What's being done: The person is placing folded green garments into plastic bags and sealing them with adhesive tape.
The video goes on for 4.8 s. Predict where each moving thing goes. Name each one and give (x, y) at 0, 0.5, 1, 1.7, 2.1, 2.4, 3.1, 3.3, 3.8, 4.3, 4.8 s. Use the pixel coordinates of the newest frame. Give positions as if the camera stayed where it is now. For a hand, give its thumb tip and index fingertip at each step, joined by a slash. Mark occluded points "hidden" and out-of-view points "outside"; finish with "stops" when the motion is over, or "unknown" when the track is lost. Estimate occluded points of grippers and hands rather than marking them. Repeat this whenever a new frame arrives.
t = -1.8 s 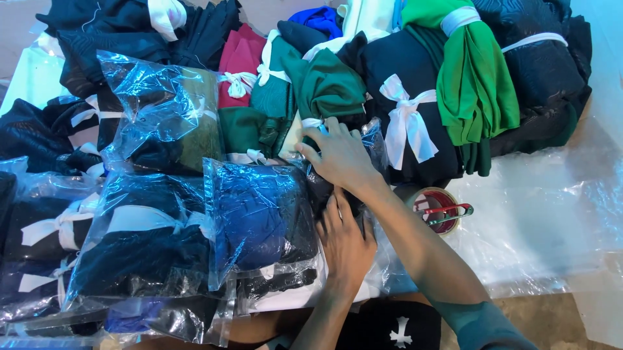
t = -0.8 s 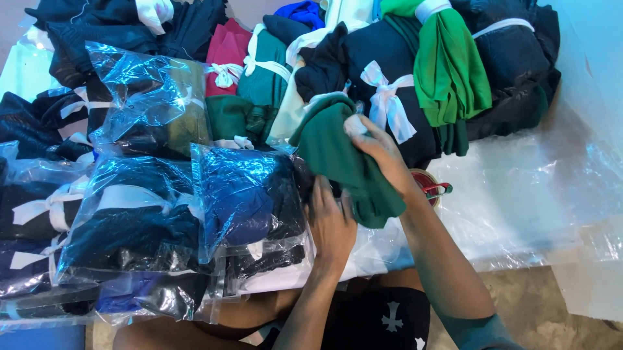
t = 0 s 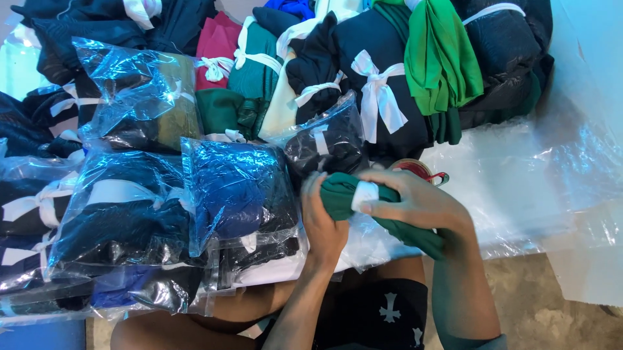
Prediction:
dark green garment bundle with white band: (370, 204) (341, 179) (327, 189) (366, 142) (345, 154) (333, 161) (337, 159) (356, 142) (321, 174) (336, 149) (358, 131)
clear plastic bag containing black garment: (326, 148) (326, 148) (326, 148) (318, 159) (313, 148) (311, 147) (313, 149) (313, 153) (330, 137) (314, 150) (317, 165)
left hand: (337, 191)/(323, 170) (337, 194)/(296, 164) (332, 192)/(292, 171) (359, 199)/(349, 224) (320, 199)/(323, 180) (317, 198)/(315, 179) (316, 191)/(314, 169) (321, 187)/(309, 173) (323, 193)/(329, 176) (323, 185)/(307, 169) (371, 209)/(365, 212)
right hand: (358, 202)/(347, 183) (340, 178)/(331, 148) (340, 202)/(316, 147) (355, 161)/(381, 118) (351, 180)/(353, 144) (349, 191)/(334, 152) (343, 186)/(335, 148) (352, 170)/(361, 127) (337, 200)/(315, 145) (338, 180)/(339, 124) (350, 159)/(364, 115)

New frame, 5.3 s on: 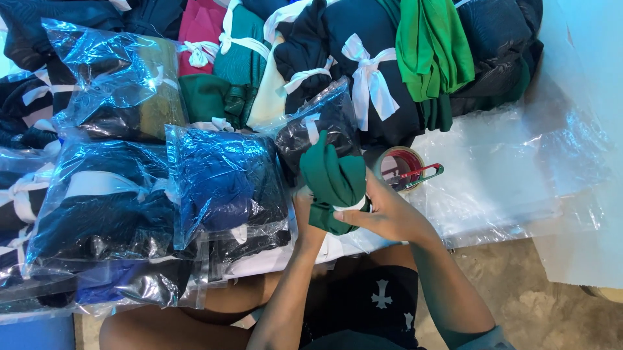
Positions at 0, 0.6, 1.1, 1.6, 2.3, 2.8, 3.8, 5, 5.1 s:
dark green garment bundle with white band: (334, 185) (309, 191) (307, 189) (320, 188) (328, 199) (328, 200) (340, 191) (346, 172) (345, 172)
left hand: (338, 178)/(332, 199) (322, 175)/(333, 198) (304, 177)/(311, 188) (292, 178)/(297, 184) (292, 181)/(295, 180) (325, 179)/(327, 172) (339, 194)/(323, 177) (342, 185)/(328, 174) (337, 184)/(334, 180)
right hand: (340, 211)/(330, 170) (337, 198)/(329, 171) (345, 195)/(326, 165) (349, 181)/(337, 147) (355, 196)/(351, 181) (361, 201)/(345, 193) (353, 217)/(345, 161) (353, 201)/(354, 183) (353, 202)/(355, 181)

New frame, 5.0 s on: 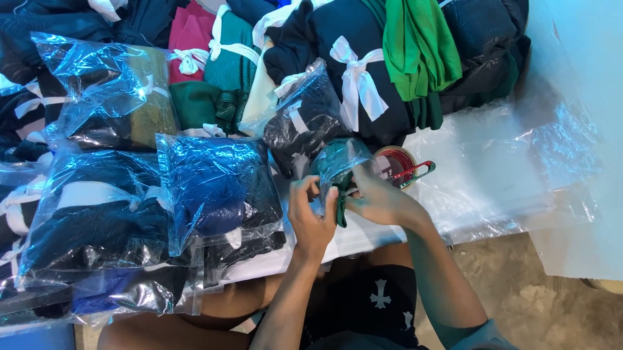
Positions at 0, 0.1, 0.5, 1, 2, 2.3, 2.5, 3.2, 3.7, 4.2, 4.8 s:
dark green garment bundle with white band: (339, 173) (338, 173) (330, 171) (339, 168) (324, 155) (323, 151) (323, 147) (317, 141) (303, 135) (310, 143) (313, 147)
clear plastic bag containing black garment: (313, 134) (313, 134) (315, 137) (315, 135) (315, 135) (314, 134) (315, 135) (310, 127) (302, 125) (309, 127) (313, 132)
left hand: (334, 187)/(320, 176) (329, 186)/(326, 182) (354, 201)/(348, 200) (322, 187)/(315, 162) (340, 190)/(334, 176) (347, 194)/(334, 168) (353, 191)/(335, 160) (348, 193)/(347, 177) (351, 198)/(347, 175) (303, 175)/(276, 160) (285, 139)/(277, 148)
right hand: (346, 202)/(348, 184) (346, 203)/(349, 182) (342, 195)/(337, 174) (333, 191)/(327, 166) (336, 187)/(336, 150) (335, 181)/(333, 149) (337, 179)/(334, 152) (356, 182)/(349, 169) (319, 150)/(311, 144) (321, 142)/(309, 143) (331, 171)/(317, 149)

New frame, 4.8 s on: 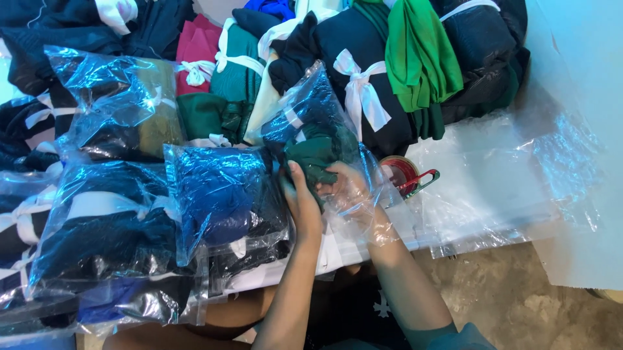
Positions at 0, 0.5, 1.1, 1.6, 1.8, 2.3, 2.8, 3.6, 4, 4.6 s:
left hand: (291, 149)/(282, 157) (311, 149)/(275, 154) (315, 146)/(273, 150) (290, 155)/(281, 161) (293, 161)/(277, 164) (311, 150)/(278, 157) (314, 150)/(281, 157) (309, 159)/(275, 161) (305, 158)/(276, 166) (306, 162)/(275, 169)
right hand: (334, 179)/(320, 157) (329, 194)/(325, 166) (319, 187)/(321, 165) (315, 190)/(310, 191) (319, 193)/(310, 182) (328, 180)/(329, 150) (341, 172)/(353, 143) (336, 183)/(339, 151) (337, 182)/(345, 142) (347, 177)/(353, 128)

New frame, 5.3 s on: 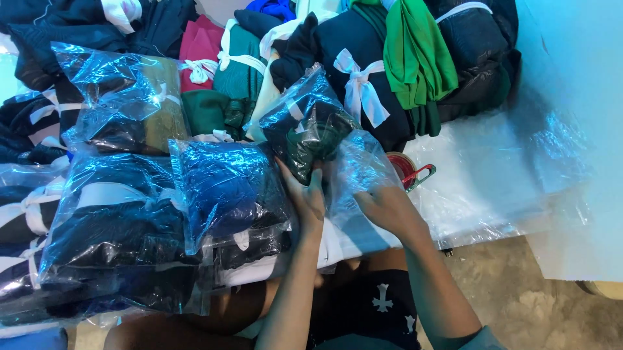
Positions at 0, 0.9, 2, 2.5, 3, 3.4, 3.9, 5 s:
dark green garment bundle with white band: (315, 144) (317, 154) (322, 152) (321, 156) (329, 164) hidden hidden hidden
clear plastic bag containing black garment: (321, 138) (320, 144) (321, 145) (320, 147) (319, 152) (315, 150) (313, 150) (308, 151)
left hand: (317, 163)/(276, 155) (298, 175)/(256, 163) (343, 192)/(341, 180) (344, 194)/(340, 179) (321, 173)/(320, 185) (316, 182)/(304, 166) (308, 186)/(302, 175) (313, 184)/(301, 175)
right hand: (353, 193)/(359, 204) (344, 180)/(361, 180) (340, 182)/(346, 173) (331, 195)/(339, 199) (331, 196)/(320, 182) (335, 190)/(310, 173) (332, 157)/(326, 156) (308, 173)/(307, 175)

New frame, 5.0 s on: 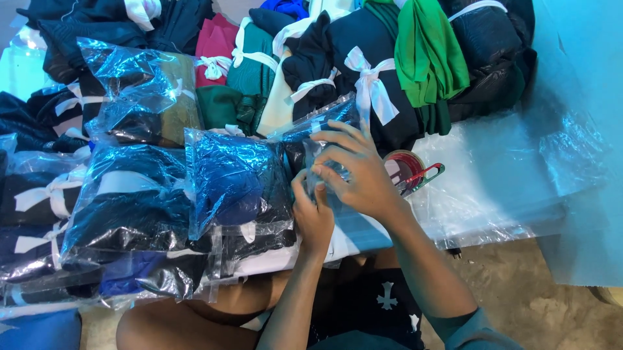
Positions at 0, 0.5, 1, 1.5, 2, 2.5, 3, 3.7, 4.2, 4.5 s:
dark green garment bundle with white band: hidden (338, 172) (332, 171) (338, 171) (343, 171) (346, 178) (343, 180) (349, 177) (346, 178) (344, 180)
clear plastic bag containing black garment: (316, 146) (329, 157) (327, 156) (341, 155) (334, 152) (336, 158) (336, 158) (333, 157) stops
left hand: (320, 179)/(310, 169) (299, 184)/(308, 187) (294, 184)/(298, 181) (329, 189)/(312, 189) (297, 188)/(314, 199) (294, 185)/(314, 203) (300, 184)/(290, 176) (341, 184)/(340, 161) (338, 166)/(311, 141) (331, 165)/(308, 143)
right hand: (316, 166)/(314, 169) (394, 177)/(365, 148) (364, 179)/(364, 163) (404, 137)/(397, 143) (393, 128)/(384, 138) (390, 149)/(381, 157) (388, 160)/(373, 147) (380, 157)/(373, 145) (366, 159)/(359, 144) (362, 167)/(359, 150)

